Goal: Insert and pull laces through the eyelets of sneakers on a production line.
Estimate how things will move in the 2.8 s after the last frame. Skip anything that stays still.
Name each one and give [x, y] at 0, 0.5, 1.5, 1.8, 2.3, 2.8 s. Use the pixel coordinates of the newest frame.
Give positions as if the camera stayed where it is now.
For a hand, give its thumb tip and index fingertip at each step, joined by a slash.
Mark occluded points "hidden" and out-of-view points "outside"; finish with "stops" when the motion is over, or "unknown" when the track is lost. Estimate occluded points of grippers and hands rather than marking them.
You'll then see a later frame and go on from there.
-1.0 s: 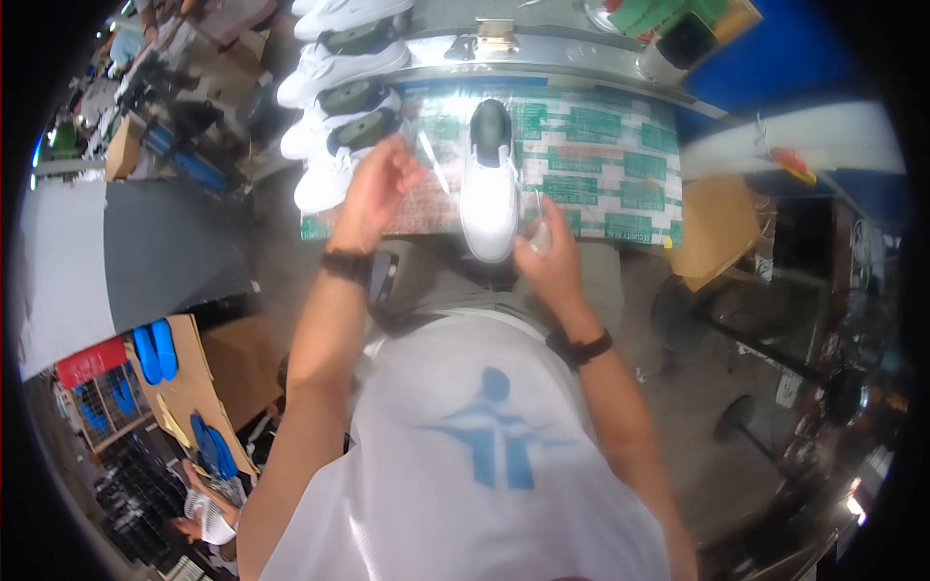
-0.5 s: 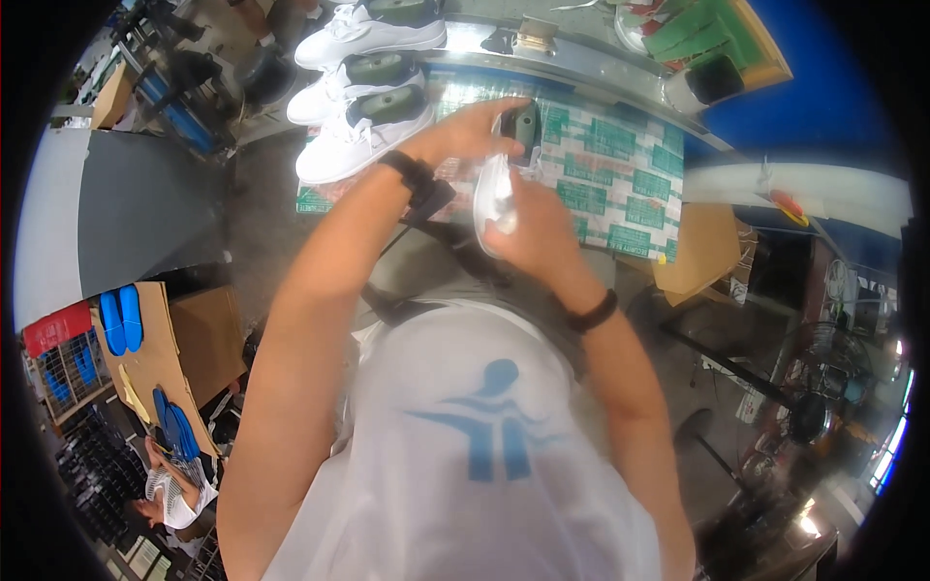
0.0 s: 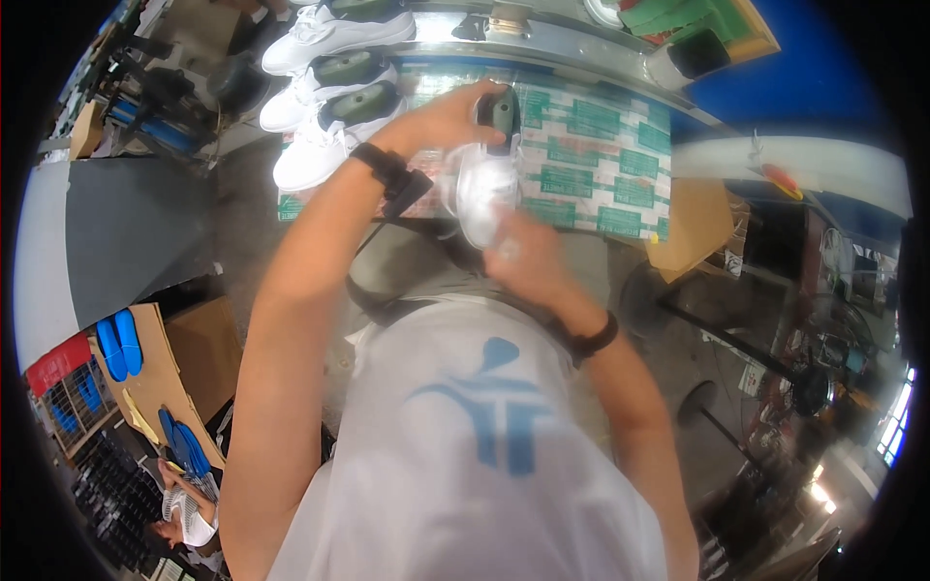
lacing hook with white handle: [507, 244] [525, 259] [522, 223] [519, 231] [517, 228] [544, 258]
right hand: [479, 260]/[484, 210] [520, 265]/[537, 199] [503, 231]/[529, 176] [502, 233]/[527, 181] [496, 230]/[526, 177] [523, 256]/[546, 200]

